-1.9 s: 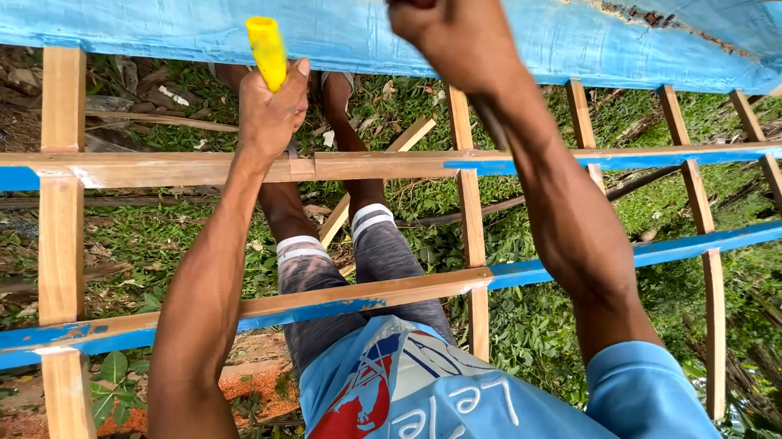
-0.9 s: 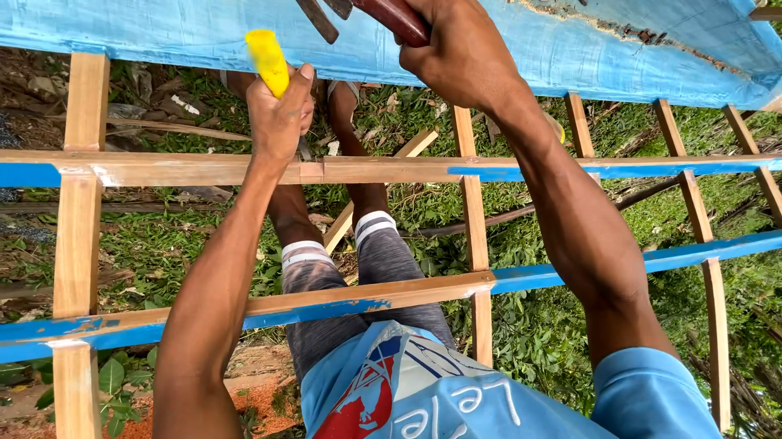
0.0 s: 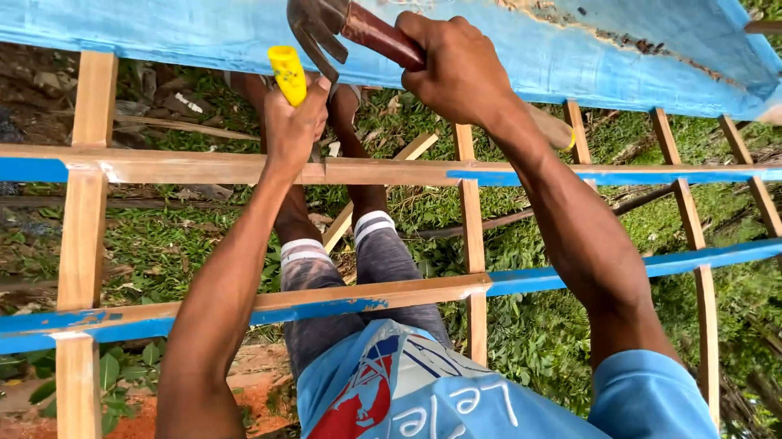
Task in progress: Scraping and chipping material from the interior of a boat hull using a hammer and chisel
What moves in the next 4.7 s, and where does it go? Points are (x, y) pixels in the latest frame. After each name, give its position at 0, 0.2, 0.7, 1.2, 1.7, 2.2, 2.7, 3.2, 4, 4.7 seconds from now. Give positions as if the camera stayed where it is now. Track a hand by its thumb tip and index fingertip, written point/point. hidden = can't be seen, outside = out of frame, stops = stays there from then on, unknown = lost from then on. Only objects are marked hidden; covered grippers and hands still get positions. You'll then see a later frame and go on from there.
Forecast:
yellow-handled chisel: (295, 94) (303, 101) (295, 109) (291, 64) (328, 83) (340, 128) (320, 157) (301, 145) (293, 90) (284, 88)
claw hammer with wooden handle: (403, 50) (413, 41) (392, 87) (410, 65) (427, 53) (411, 91) (458, 95) (433, 137) (449, 110) (449, 27)
left hand: (325, 80)/(314, 98) (335, 89)/(325, 106) (324, 97)/(317, 104) (315, 50)/(312, 53) (343, 68)/(334, 70) (351, 122)/(336, 87) (327, 181)/(318, 168) (322, 155)/(303, 141) (327, 72)/(311, 105) (315, 69)/(307, 90)
right hand: (421, 76)/(409, 62) (426, 66)/(413, 52) (405, 100)/(393, 92) (425, 99)/(413, 84) (440, 83)/(434, 74) (428, 94)/(419, 90) (454, 124)/(450, 115) (433, 170)/(434, 156) (441, 134)/(445, 125) (414, 36)/(445, 37)

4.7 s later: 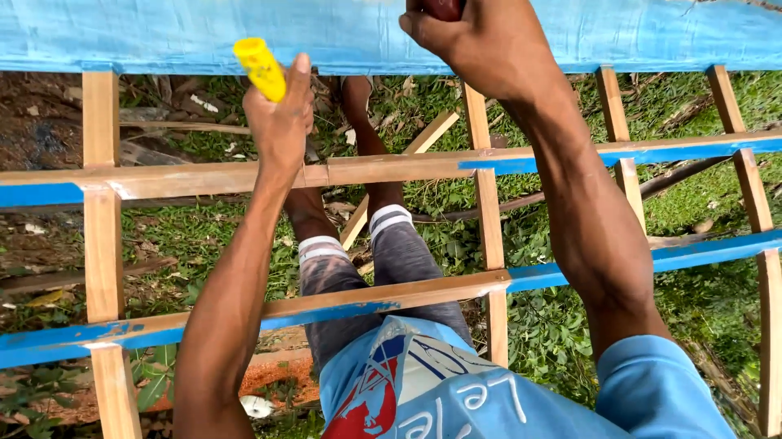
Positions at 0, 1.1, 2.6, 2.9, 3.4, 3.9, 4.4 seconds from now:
yellow-handled chisel: (275, 91) (295, 189) (254, 176) (289, 237) (325, 248) (306, 265) (312, 267)
claw hammer with wooden handle: (442, 10) (442, 189) (355, 343) (357, 355) (396, 356) (366, 362) (360, 363)
left hand: (304, 69)/(300, 90) (304, 196)/(309, 171) (292, 179)/(272, 170) (310, 237)/(315, 224) (354, 257)/(335, 256) (339, 266)/(314, 270) (344, 264)/(317, 272)
right hand: (403, 23)/(437, 22) (436, 215)/(443, 208) (339, 360)/(341, 350) (343, 367)/(348, 359) (367, 358)/(385, 372) (348, 363)/(355, 367) (346, 361)/(347, 353)

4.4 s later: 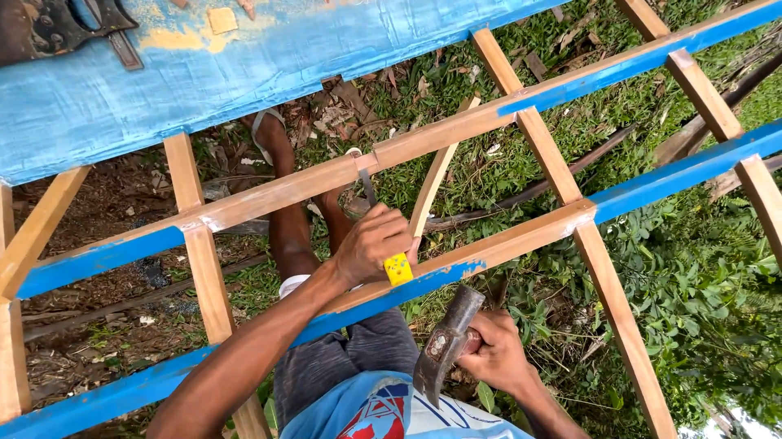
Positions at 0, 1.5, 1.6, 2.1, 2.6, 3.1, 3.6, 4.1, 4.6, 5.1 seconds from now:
yellow-handled chisel: (391, 249) (390, 208) (401, 247) (384, 248) (384, 248) (387, 249) (390, 246) (384, 251) (382, 232) (389, 233)
claw hammer with wooden handle: (466, 341) (460, 288) (468, 291) (460, 306) (461, 303) (462, 300) (465, 295) (458, 300) (457, 299) (453, 275)
left hand: (420, 238)/(398, 253) (424, 223)/(405, 218) (432, 256)/(415, 252) (413, 253)/(392, 254) (411, 248)/(394, 253) (416, 253)/(396, 254) (425, 259)/(407, 247) (417, 263)/(398, 255) (415, 234)/(393, 237) (422, 239)/(403, 237)
right hand: (451, 343)/(449, 335) (466, 288)/(477, 283) (470, 295)/(483, 291) (464, 302)/(475, 306) (461, 301)/(473, 302) (464, 297)/(473, 299) (469, 297)/(480, 292) (463, 300)/(473, 297) (463, 282)/(473, 281) (467, 273)/(472, 260)

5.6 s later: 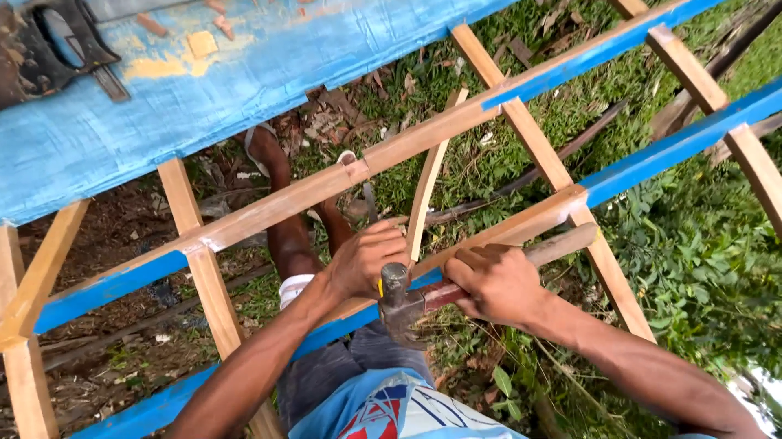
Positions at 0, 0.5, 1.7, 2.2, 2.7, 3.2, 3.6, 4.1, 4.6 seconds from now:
yellow-handled chisel: (380, 260) (374, 262) (377, 253) (371, 250) (377, 243) (375, 245) (376, 251) (376, 259) (370, 255)
claw hammer with wooden handle: (448, 291) (450, 303) (449, 315) (451, 319) (447, 303) (446, 277) (448, 302) stops
left hand: (417, 269)/(395, 270) (404, 267)/(385, 265) (407, 254)/(384, 259) (402, 248)/(383, 254) (414, 249)/(391, 250) (413, 256)/(396, 249) (408, 263)/(389, 260) (405, 269)/(389, 261) (394, 272)/(383, 261)
right hand: (458, 295)/(461, 282) (461, 311)/(465, 295) (454, 313)/(462, 307) (451, 313)/(459, 306) (451, 284)/(459, 281) (456, 274)/(464, 271) (453, 303)/(462, 300) (457, 297)/(465, 297) (450, 299)/(459, 296)

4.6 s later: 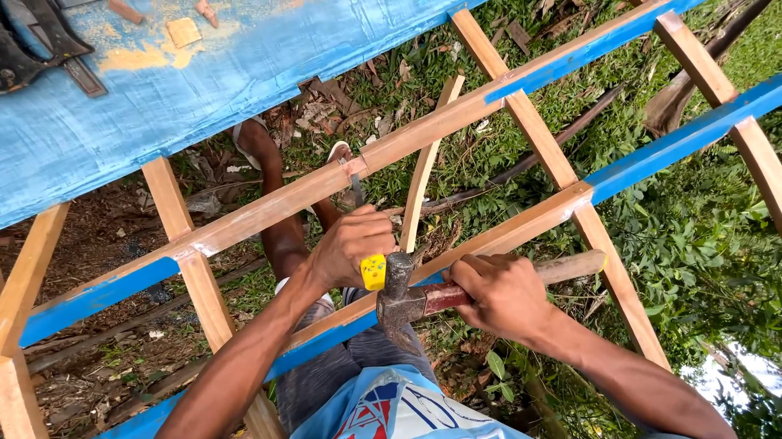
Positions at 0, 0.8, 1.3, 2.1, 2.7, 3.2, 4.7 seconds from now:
yellow-handled chisel: (370, 251) (375, 241) (381, 255) (384, 234) (384, 250) (373, 250) (392, 243)
claw hammer with wooden handle: (450, 295) (440, 305) (444, 308) (438, 279) (444, 303) (448, 299) (464, 285)
left hand: (395, 267)/(384, 256) (412, 247)/(388, 248) (417, 257)/(391, 263) (410, 245)/(392, 244) (419, 254)/(397, 257) (409, 256)/(384, 257) (424, 249)/(406, 248)
right hand: (454, 294)/(463, 291) (443, 291)/(454, 284) (450, 308)/(459, 300) (448, 279)/(454, 275) (447, 302)/(457, 302) (449, 294)/(458, 296) (471, 292)/(479, 287)

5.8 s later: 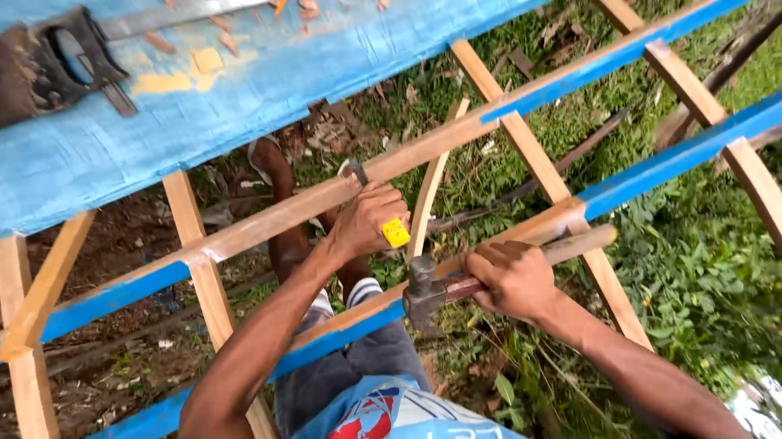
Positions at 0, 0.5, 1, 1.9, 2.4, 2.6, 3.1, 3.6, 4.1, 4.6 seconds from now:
yellow-handled chisel: (385, 219) (390, 251) (390, 247) (383, 241) (389, 237) (394, 257) (384, 248) (388, 239) (384, 252) (383, 240)
left hand: (415, 225)/(398, 228) (418, 255)/(400, 257) (421, 252)/(404, 249) (414, 248)/(394, 250) (420, 257)/(408, 248) (425, 268)/(410, 259) (415, 251)/(397, 251) (418, 251)/(397, 250) (413, 253)/(404, 254) (409, 241)/(394, 243)
right hand: (475, 280)/(479, 274) (477, 295)/(491, 293) (470, 274)/(475, 273) (466, 282)/(475, 282) (471, 276)/(474, 271) (467, 280)/(476, 282) (466, 279)/(474, 276) (465, 277)/(472, 269) (468, 280)/(476, 277) (461, 262)/(470, 262)

